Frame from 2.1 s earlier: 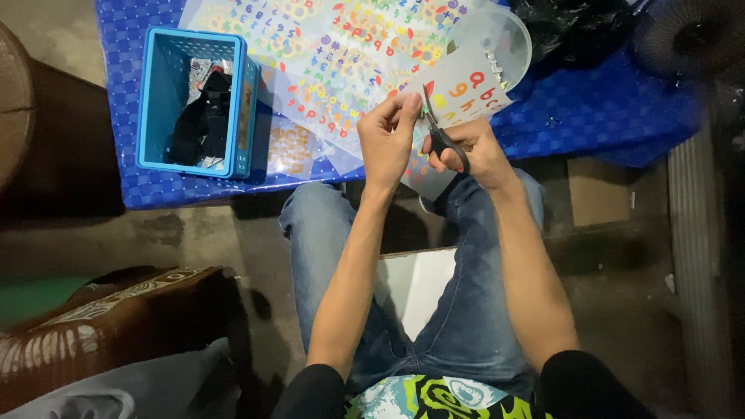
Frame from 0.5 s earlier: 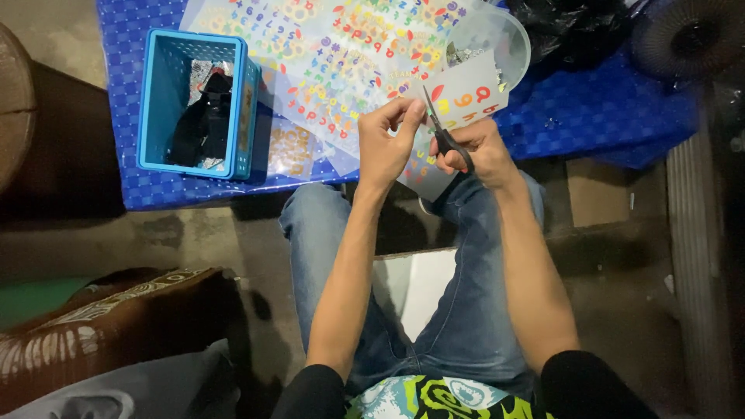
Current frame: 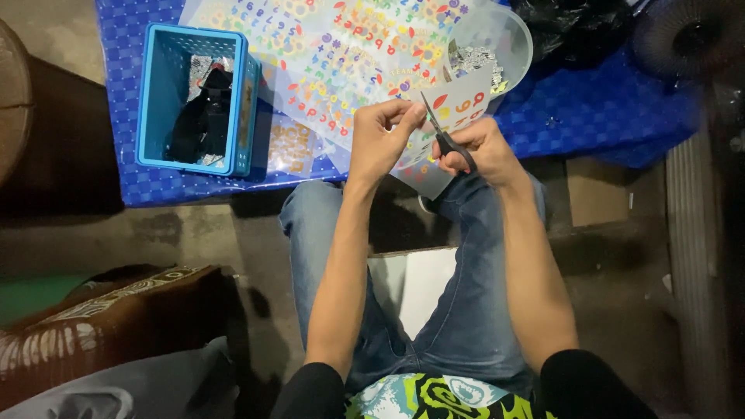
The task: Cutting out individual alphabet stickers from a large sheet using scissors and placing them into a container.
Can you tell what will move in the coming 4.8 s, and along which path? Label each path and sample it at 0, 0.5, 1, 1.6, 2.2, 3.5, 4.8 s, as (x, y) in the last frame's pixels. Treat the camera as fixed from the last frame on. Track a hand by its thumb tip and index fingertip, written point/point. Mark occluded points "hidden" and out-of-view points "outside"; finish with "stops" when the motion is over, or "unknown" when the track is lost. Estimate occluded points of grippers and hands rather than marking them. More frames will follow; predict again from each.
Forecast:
small alphabet sticker sheet: (447, 116) (450, 98) (451, 97) (448, 110) (431, 128) (450, 120) (434, 147)
small green letter sticker: (428, 119) (434, 110) (434, 107) (432, 110) (430, 119) (434, 97) (436, 101)
left hand: (422, 109)/(429, 118) (425, 96)/(430, 103) (423, 97)/(430, 104) (424, 106)/(427, 115) (422, 110)/(426, 117) (426, 98)/(434, 97) (426, 100)/(432, 101)
right hand: (434, 162)/(446, 171) (425, 149)/(437, 155) (426, 149)/(434, 151) (433, 155)/(445, 166) (432, 164)/(440, 162) (428, 145)/(442, 150) (436, 153)/(445, 165)

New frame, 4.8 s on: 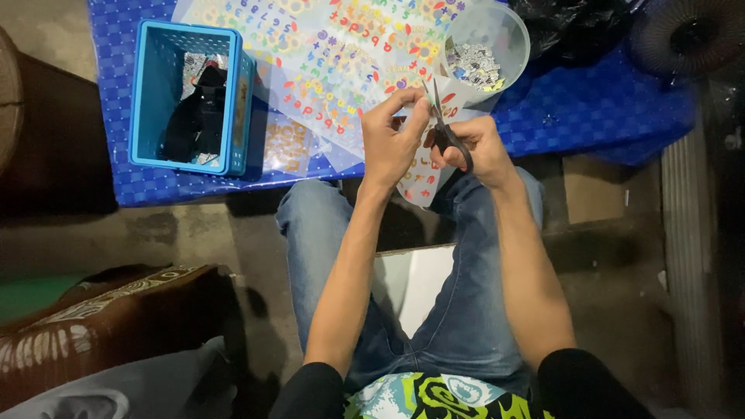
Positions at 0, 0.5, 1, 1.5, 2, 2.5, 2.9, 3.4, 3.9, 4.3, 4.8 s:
small alphabet sticker sheet: (431, 145) (430, 143) (431, 143) (427, 151) (421, 155) (417, 156) stops
small green letter sticker: (433, 99) (434, 99) (434, 100) (433, 107) stops
left hand: (423, 98)/(429, 99) (426, 97)/(431, 97) (426, 97)/(431, 98) (427, 103)/(430, 106) (430, 108)/(432, 110) (429, 110)/(431, 117) (432, 109)/(435, 115) (421, 97)/(431, 110) stops
right hand: (433, 152)/(442, 164) (428, 151)/(441, 161) (427, 154)/(436, 161) (435, 161)/(443, 160) (439, 168)/(443, 158) (438, 167)/(444, 161) (436, 169)/(441, 161) (436, 164)/(440, 156) stops

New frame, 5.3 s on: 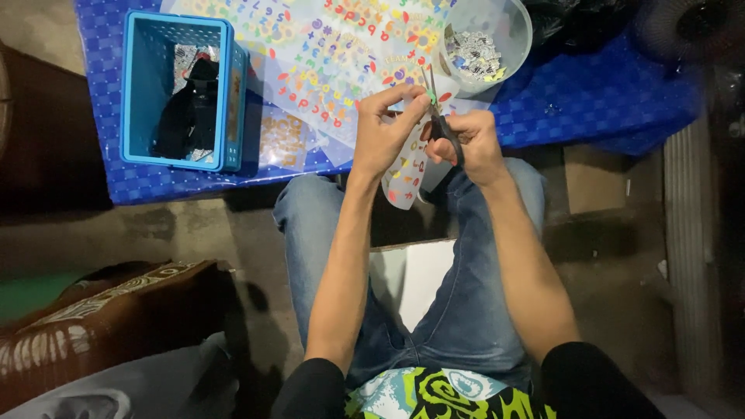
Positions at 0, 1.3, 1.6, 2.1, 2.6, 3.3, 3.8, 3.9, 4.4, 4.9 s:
black-handled scissors: (438, 121) (440, 131) (443, 134) (444, 140) (440, 139) (462, 85) (516, 40) (513, 37) (439, 77) (463, 65)
small alphabet sticker sheet: (411, 155) (405, 158) (404, 163) (398, 174) (395, 174) (410, 165) (398, 132) (396, 123) (395, 74) (405, 91)
small green letter sticker: (432, 97) (428, 110) (429, 117) (428, 124) (425, 123) (431, 104) hidden hidden hidden hidden
left hand: (425, 96)/(427, 97) (429, 106)/(431, 112) (433, 111)/(433, 117) (426, 122)/(426, 126) (426, 121)/(424, 128) (429, 105)/(429, 119) (376, 87)/(375, 73) (370, 88)/(357, 65) (362, 85)/(338, 48) (374, 84)/(367, 83)
right hand: (423, 141)/(434, 158) (434, 157)/(441, 161) (441, 162)/(442, 162) (448, 166)/(445, 167) (440, 165)/(443, 162) (432, 109)/(440, 86) (483, 41)/(498, 40) (482, 38)/(498, 34) (412, 94)/(422, 60) (436, 67)/(453, 39)

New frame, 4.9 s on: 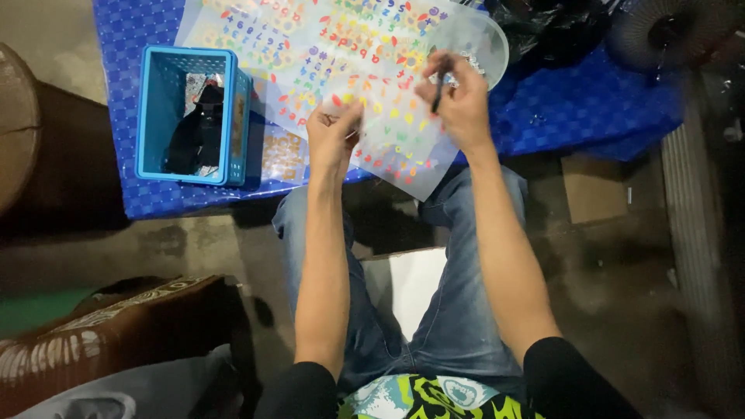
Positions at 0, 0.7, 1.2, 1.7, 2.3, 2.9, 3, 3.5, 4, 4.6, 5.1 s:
black-handled scissors: (440, 81) (462, 75) (470, 81) (393, 139) (398, 130) (402, 132) (403, 133) (407, 133) (403, 131) (404, 128) (404, 125)
small alphabet sticker sheet: (390, 107) (388, 91) (362, 68) (339, 61) (361, 75) (377, 74) (376, 72) (377, 83) (372, 83) stops
left hand: (361, 101)/(354, 101) (368, 122)/(359, 130) (371, 91)/(366, 85) (351, 88)/(344, 94) (371, 96)/(366, 92) (377, 95)/(372, 102) (377, 96)/(371, 102) (372, 96)/(373, 113) stops
right hand: (416, 84)/(429, 59) (436, 86)/(455, 60) (448, 84)/(454, 72) (383, 156)/(382, 147) (387, 144)/(382, 136) (397, 152)/(394, 144) (397, 153)/(395, 144) (402, 152)/(399, 141) (398, 152)/(395, 141) (399, 149)/(397, 141) (400, 145)/(400, 147)

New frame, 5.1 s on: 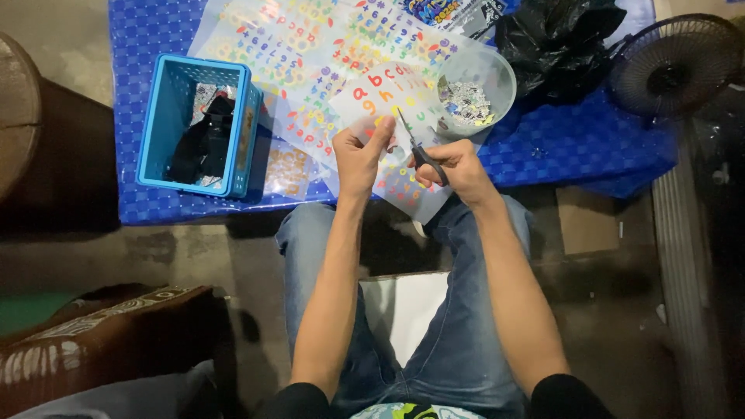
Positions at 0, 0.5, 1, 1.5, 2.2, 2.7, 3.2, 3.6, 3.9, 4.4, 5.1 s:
black-handled scissors: (417, 150) (423, 149) (423, 143) (422, 140) (426, 148) (439, 143) (443, 143) stops
small alphabet sticker sheet: (388, 102) (387, 97) (387, 96) (382, 87) (388, 102) (386, 90) (391, 92) (389, 94) (391, 96) (391, 97) (382, 92)
left hand: (390, 119)/(388, 135) (400, 124)/(399, 127) (409, 126)/(338, 79) (357, 134)/(393, 140) (402, 128)/(392, 102) (421, 131)/(407, 112) (429, 133)/(417, 112) (426, 134)/(413, 112) (431, 134)/(417, 113) (432, 137)/(419, 116) (424, 140)/(412, 114)
right hand: (412, 169)/(411, 171) (426, 166)/(410, 166) (419, 157)/(416, 180) (413, 153)/(428, 175) (410, 169)/(429, 178) (422, 161)/(422, 169) (441, 157)/(440, 142) (437, 163)/(435, 152) (434, 165)/(431, 156) (438, 167)/(434, 163) (439, 164)/(422, 170)

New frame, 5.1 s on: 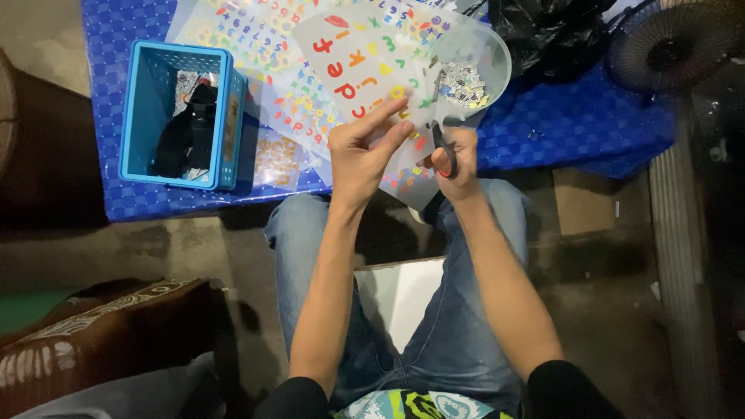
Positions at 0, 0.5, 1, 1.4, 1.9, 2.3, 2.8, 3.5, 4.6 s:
black-handled scissors: (436, 130) (434, 129) (436, 131) (434, 134) (436, 140) (433, 146) (437, 135) (417, 132) (421, 148)
small alphabet sticker sheet: (368, 74) (372, 72) (373, 71) (373, 77) (385, 87) (379, 90) (390, 83) (382, 84) (390, 94)
left hand: (414, 124)/(401, 98) (412, 124)/(400, 93) (410, 125)/(395, 93) (406, 128)/(394, 94) (406, 140)/(399, 104) (390, 129)/(328, 57) (371, 109)/(292, 69) (388, 102)/(390, 122) (391, 117)/(384, 136)
right hand: (430, 150)/(413, 156) (433, 152)/(420, 169) (427, 150)/(432, 168) (424, 160)/(437, 172) (436, 166)/(449, 175) (436, 165)/(427, 164) (436, 153)/(428, 152) (403, 151)/(408, 145) (415, 168)/(421, 171)

